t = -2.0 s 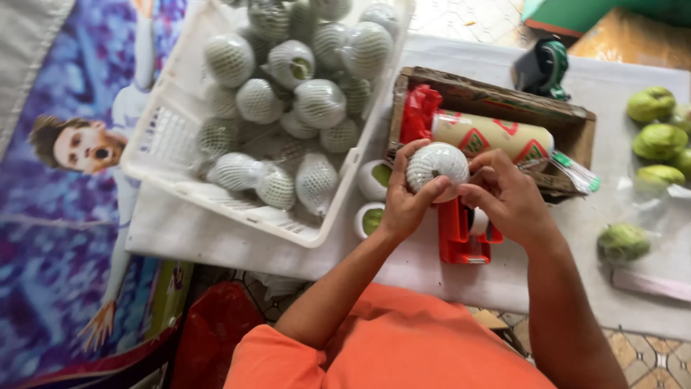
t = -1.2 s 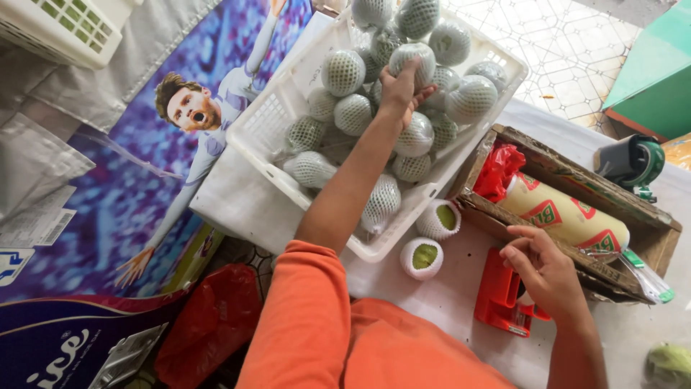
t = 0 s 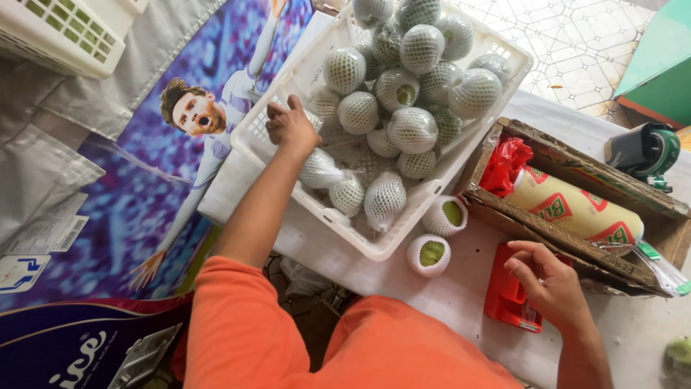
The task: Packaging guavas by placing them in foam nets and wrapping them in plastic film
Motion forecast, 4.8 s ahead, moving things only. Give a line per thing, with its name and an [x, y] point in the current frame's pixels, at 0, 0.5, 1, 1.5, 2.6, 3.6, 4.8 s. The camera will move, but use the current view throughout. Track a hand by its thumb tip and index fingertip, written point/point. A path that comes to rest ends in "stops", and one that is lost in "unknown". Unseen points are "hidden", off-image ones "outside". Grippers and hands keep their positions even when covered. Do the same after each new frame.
guava in foam net and plastic film: [306, 124] [437, 154] [553, 244] [565, 266] [613, 270] [646, 326] [655, 339]
left hand: [321, 141]/[290, 107] [439, 189]/[433, 134] [543, 240]/[545, 200] [553, 237]/[551, 228] [598, 214]/[594, 209] [621, 274]/[609, 264] [665, 302]/[675, 307]
right hand: [514, 264]/[510, 247] [489, 243]/[511, 195] [489, 272]/[569, 217] [493, 283]/[573, 238] [531, 283]/[607, 244] [560, 322]/[638, 287] [575, 334]/[613, 280]

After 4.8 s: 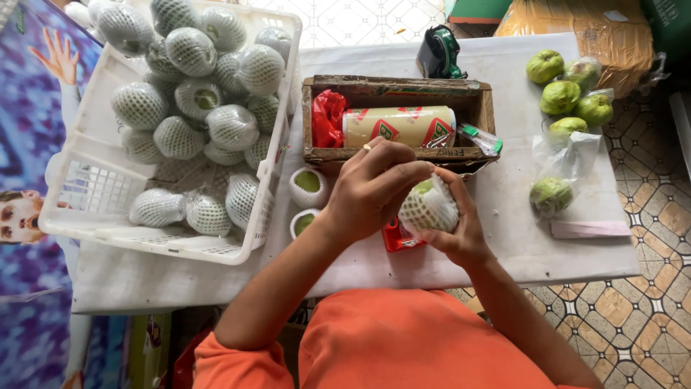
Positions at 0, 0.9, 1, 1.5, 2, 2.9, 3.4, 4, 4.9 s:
guava in foam net and plastic film: [428, 206] [418, 195] [421, 194] [412, 193] [431, 206] [415, 207] [409, 187] [421, 210] [415, 186]
left hand: [423, 173]/[432, 173] [382, 148]/[395, 143] [392, 146]/[402, 141] [397, 142]/[408, 141] [428, 164]/[434, 160] [410, 158]/[422, 157] [399, 157]/[415, 157] [404, 163]/[417, 162] [387, 162]/[390, 157]
right hand: [419, 234]/[430, 173] [412, 237]/[430, 161] [407, 241]/[446, 159] [404, 231]/[421, 163] [466, 152]/[412, 150] [435, 193]/[413, 170] [432, 221]/[430, 162] [478, 199]/[435, 166] [389, 217]/[436, 161]

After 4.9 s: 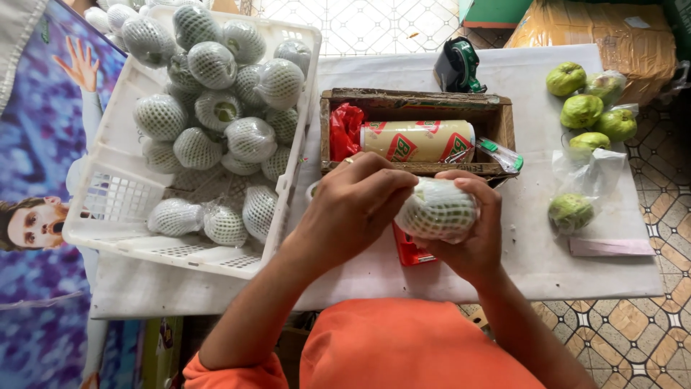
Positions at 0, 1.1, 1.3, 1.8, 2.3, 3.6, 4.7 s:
guava in foam net and plastic film: [436, 210] [412, 178] [398, 176] [416, 186] [416, 176] [433, 178] [439, 186]
left hand: [409, 186]/[412, 182] [404, 186]/[404, 175] [402, 197]/[384, 173] [430, 207]/[400, 178] [415, 190]/[400, 167] [449, 208]/[423, 151] [434, 198]/[428, 153]
right hand: [407, 238]/[456, 183] [452, 221]/[452, 218] [426, 245]/[428, 251] [429, 250]/[424, 260] [427, 265]/[424, 273] [449, 208]/[436, 149] [454, 206]/[449, 155]

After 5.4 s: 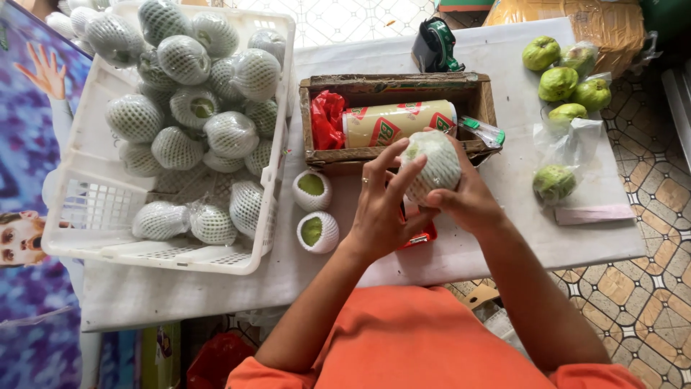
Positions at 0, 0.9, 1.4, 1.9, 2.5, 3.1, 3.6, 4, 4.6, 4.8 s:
guava in foam net and plastic film: [431, 168] [409, 196] [407, 207] [406, 213] [412, 217] [412, 225] [405, 219] [409, 215] [381, 191] [405, 217]
left hand: [442, 206]/[422, 157] [414, 189]/[408, 172] [384, 177]/[393, 161] [367, 174]/[369, 173] [394, 197]/[401, 198] [388, 198]/[393, 205] [376, 182]/[381, 181] [386, 176]/[394, 175] [366, 149]/[371, 144] [389, 174]/[392, 173]
right hand: [420, 197]/[424, 127] [396, 227]/[420, 163] [387, 246]/[416, 173] [387, 251]/[413, 178] [397, 257]/[415, 180] [411, 273]/[406, 192] [391, 256]/[410, 185] [473, 195]/[391, 183] [441, 213]/[461, 177] [461, 181]/[403, 171]

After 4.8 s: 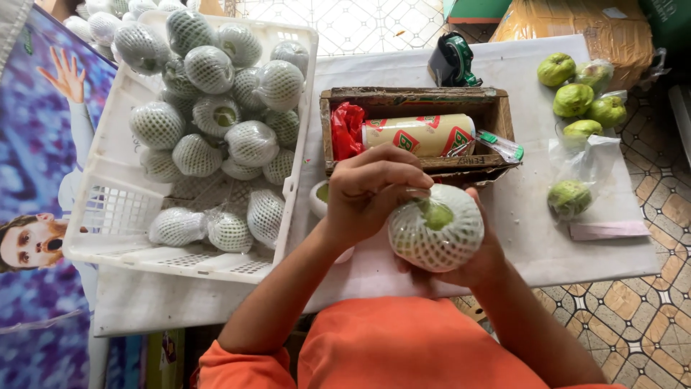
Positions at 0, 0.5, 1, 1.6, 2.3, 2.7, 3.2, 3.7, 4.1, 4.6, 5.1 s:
guava in foam net and plastic film: [435, 228] [445, 241] [440, 232] [436, 235] [432, 188] [436, 194] [404, 172] [424, 183] [423, 182] [427, 177] [432, 180]
left hand: [426, 185]/[428, 184] [430, 212]/[444, 207] [426, 197]/[442, 191] [428, 206]/[443, 201] [408, 197]/[415, 189] [426, 206]/[407, 165] [395, 182]/[396, 180] [429, 203]/[408, 177] [430, 203]/[408, 176] [423, 189]/[403, 154] [447, 201]/[416, 153]
right hand: [490, 193]/[429, 181] [484, 192]/[464, 185] [464, 188]/[455, 188] [450, 206]/[415, 191] [427, 223]/[468, 180] [435, 233]/[480, 188] [449, 223]/[447, 231] [427, 238]/[425, 239] [433, 261]/[432, 266] [434, 258]/[432, 266] [473, 248]/[455, 231]

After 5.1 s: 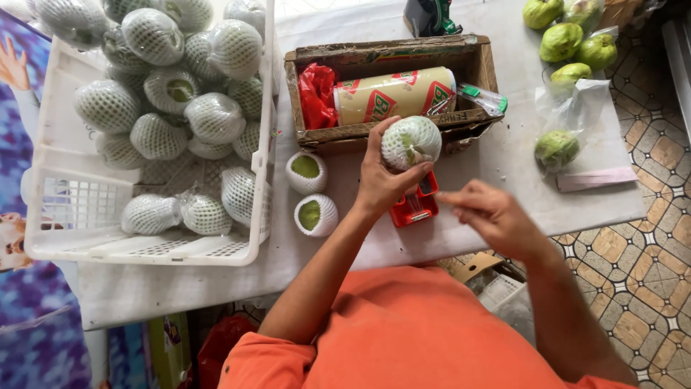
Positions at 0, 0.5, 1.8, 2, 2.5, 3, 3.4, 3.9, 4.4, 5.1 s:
guava in foam net and plastic film: [411, 143] [413, 146] [402, 142] [389, 146] [163, 100] [117, 78] stops
oblong guava in foam net and plastic film: [150, 214] [150, 214] [150, 214] [150, 214] [150, 214] [150, 214] [150, 214] [151, 195] [265, 186] [324, 193]
left hand: [428, 165]/[392, 115] [437, 167]/[401, 117] [397, 147]/[387, 123] [402, 166]/[378, 128] [201, 104]/[179, 101] [147, 77]/[101, 82] [150, 145]/[150, 148] [181, 210]/[159, 188] [298, 191]/[282, 155] [304, 138]/[314, 135]
right hand: [457, 211]/[438, 195] [432, 165]/[417, 115] [424, 158]/[419, 114] [414, 161]/[409, 120] [402, 174]/[385, 147] [399, 192]/[385, 171] [396, 199]/[382, 180] [386, 209]/[372, 194] [309, 208]/[300, 131] [355, 226]/[353, 155]

